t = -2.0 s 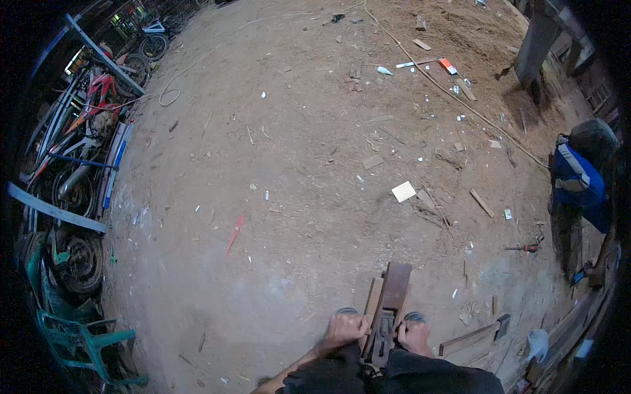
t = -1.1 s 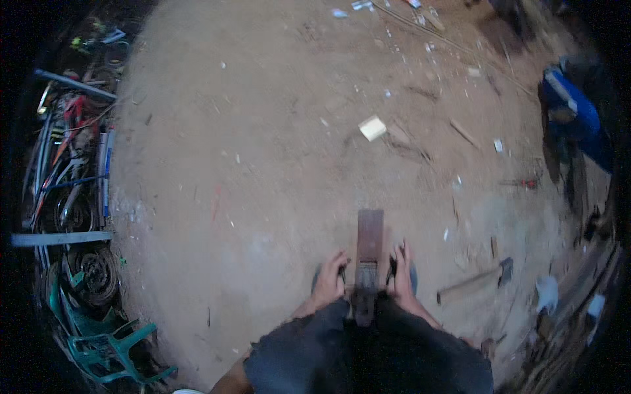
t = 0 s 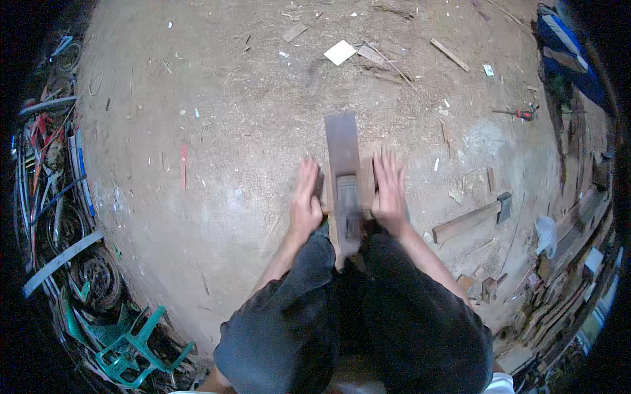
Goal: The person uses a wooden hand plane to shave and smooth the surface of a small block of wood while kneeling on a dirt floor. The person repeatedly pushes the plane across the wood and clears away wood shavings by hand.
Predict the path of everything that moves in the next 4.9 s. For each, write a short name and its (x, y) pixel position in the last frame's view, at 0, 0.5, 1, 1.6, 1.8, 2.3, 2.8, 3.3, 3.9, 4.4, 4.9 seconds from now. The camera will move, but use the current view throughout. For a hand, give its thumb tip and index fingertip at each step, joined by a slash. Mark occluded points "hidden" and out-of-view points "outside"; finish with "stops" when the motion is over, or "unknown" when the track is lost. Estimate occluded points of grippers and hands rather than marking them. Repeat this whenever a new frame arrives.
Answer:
wooden hand plane: (346, 180) (354, 149) (360, 178) (357, 166) (360, 185) (364, 183) (365, 176) (367, 183) (368, 195) (370, 179) (363, 164)
left hand: (309, 196)/(316, 162) (314, 163)/(312, 121) (319, 191)/(320, 152) (319, 181)/(321, 144) (323, 198)/(332, 165) (326, 195)/(335, 161) (326, 190)/(333, 154) (332, 195)/(343, 163) (331, 203)/(343, 175) (334, 191)/(350, 163) (333, 179)/(352, 146)
right hand: (378, 191)/(379, 151) (385, 156)/(397, 120) (371, 198)/(396, 161) (395, 178)/(402, 138) (394, 198)/(396, 161) (385, 192)/(396, 159) (383, 190)/(398, 155) (394, 199)/(397, 163) (391, 211)/(395, 175) (399, 199)/(396, 163) (373, 185)/(370, 146)

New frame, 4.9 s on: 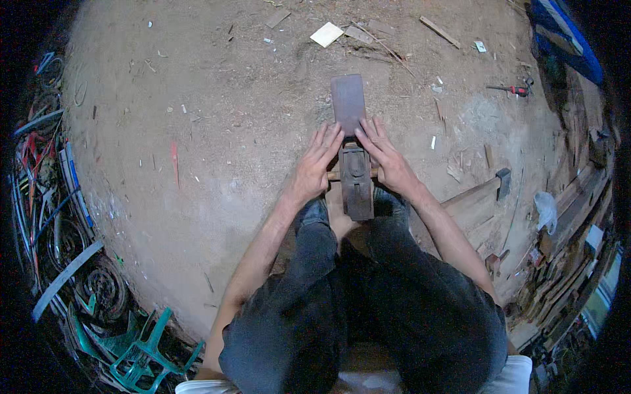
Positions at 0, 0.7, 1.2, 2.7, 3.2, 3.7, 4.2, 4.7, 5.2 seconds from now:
wooden hand plane: (353, 148) (351, 163) (352, 151) (362, 183) (357, 200) (355, 186) (356, 153) (352, 142) (351, 158)
left hand: (323, 165)/(340, 130) (323, 182)/(342, 151) (323, 166)/(343, 134) (331, 193)/(351, 170) (328, 212)/(346, 191) (326, 202)/(346, 178) (325, 171)/(347, 143) (319, 157)/(341, 129) (321, 175)/(338, 147)
right hand: (365, 167)/(358, 128) (363, 187)/(356, 149) (365, 171)/(357, 136) (379, 198)/(365, 171) (374, 215)/(360, 189) (371, 207)/(359, 176) (377, 167)/(360, 140) (371, 155)/(355, 123) (379, 172)/(353, 141)

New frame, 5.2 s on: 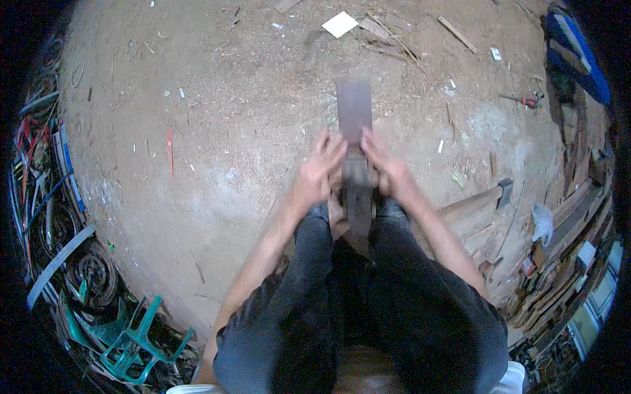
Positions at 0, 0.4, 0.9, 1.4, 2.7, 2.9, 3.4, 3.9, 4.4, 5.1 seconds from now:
wooden hand plane: (357, 156) (358, 192) (356, 175) (359, 115) (345, 194) (349, 183) (357, 189) (356, 184) (358, 196) (358, 192)
left hand: (324, 171)/(344, 144) (325, 203)/(348, 183) (321, 192)/(346, 169) (320, 125)/(346, 95) (317, 217)/(335, 196) (318, 202)/(337, 177) (328, 199)/(350, 180) (325, 194)/(348, 173) (326, 210)/(350, 187) (327, 206)/(349, 187)
right hand: (384, 172)/(361, 139) (381, 213)/(361, 184) (378, 197)/(361, 168) (389, 124)/(365, 92) (369, 213)/(355, 190) (368, 198)/(356, 173) (377, 203)/(367, 174) (380, 192)/(367, 171) (383, 204)/(368, 181) (383, 201)/(368, 181)

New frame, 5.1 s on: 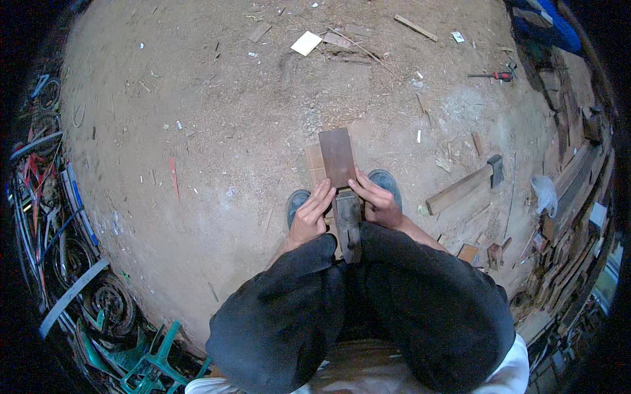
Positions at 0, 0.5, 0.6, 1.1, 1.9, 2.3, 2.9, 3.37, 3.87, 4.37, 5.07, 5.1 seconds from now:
wooden hand plane: (343, 192) (341, 163) (337, 151) (339, 190) (342, 150) (348, 188) (340, 191) (332, 147) (331, 157) (339, 196) (335, 188) (334, 193)
left hand: (317, 210)/(333, 188) (303, 173)/(321, 148) (303, 167)/(319, 139) (316, 210)/(328, 183) (313, 169)/(331, 138) (320, 205)/(337, 179) (316, 210)/(329, 186) (309, 168)/(323, 140) (307, 182)/(319, 153) (315, 214)/(328, 189) (310, 207)/(325, 180) (310, 214)/(324, 188)
right hand: (370, 197)/(350, 180) (365, 174)/(351, 152) (364, 158)/(343, 134) (368, 194)/(346, 180) (373, 156)/(349, 134) (377, 192)/(356, 176) (370, 196)/(350, 182) (361, 156)/(344, 133) (357, 166)/(338, 141) (358, 203)/(341, 181) (355, 194)/(340, 172) (355, 200)/(338, 179)

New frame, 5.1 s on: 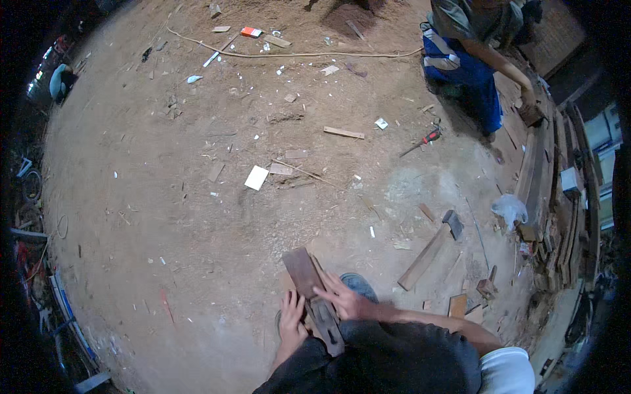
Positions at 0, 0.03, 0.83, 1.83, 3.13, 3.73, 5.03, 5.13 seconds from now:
left hand: (297, 319)/(303, 295) (299, 325)/(304, 302) (303, 324)/(308, 300) (298, 325)/(303, 301) (300, 325)/(305, 302) (301, 327)/(308, 304) (302, 327)/(310, 306) (297, 312)/(305, 292)
right hand: (333, 299)/(313, 286) (334, 304)/(314, 292) (342, 301)/(319, 293) (338, 299)/(313, 294) (336, 300)/(316, 295) (341, 304)/(315, 300) (339, 304)/(315, 300) (333, 291)/(310, 285)

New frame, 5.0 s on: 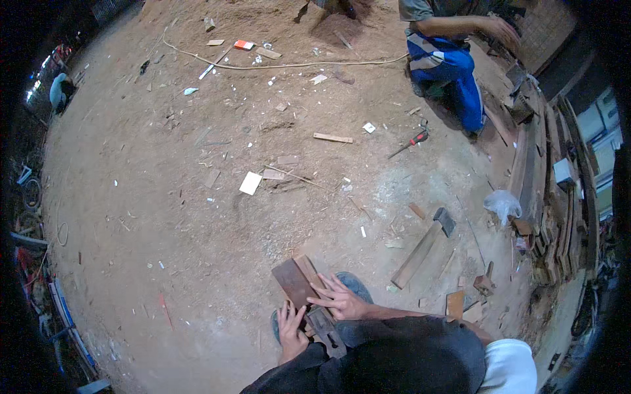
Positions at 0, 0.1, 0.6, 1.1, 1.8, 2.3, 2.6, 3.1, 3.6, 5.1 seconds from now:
wooden hand plane: (308, 306) (303, 292) (307, 308) (289, 266) (291, 256) (299, 280) (298, 282) (289, 251) (312, 301) (290, 256)
left hand: (297, 327)/(304, 306) (291, 312)/(298, 292) (295, 330)/(301, 308) (272, 286)/(279, 263) (273, 278)/(280, 254) (280, 301)/(288, 275) (279, 304)/(288, 279) (270, 272)/(278, 245) (297, 320)/(302, 299) (270, 276)/(279, 252)
right hand: (333, 304)/(308, 299) (326, 291)/(303, 285) (334, 306)/(307, 303) (312, 267)/(283, 253) (315, 258)/(288, 243) (323, 276)/(297, 269) (323, 280)/(296, 270) (314, 249)/(287, 238) (337, 299)/(306, 289) (314, 259)/(286, 242)

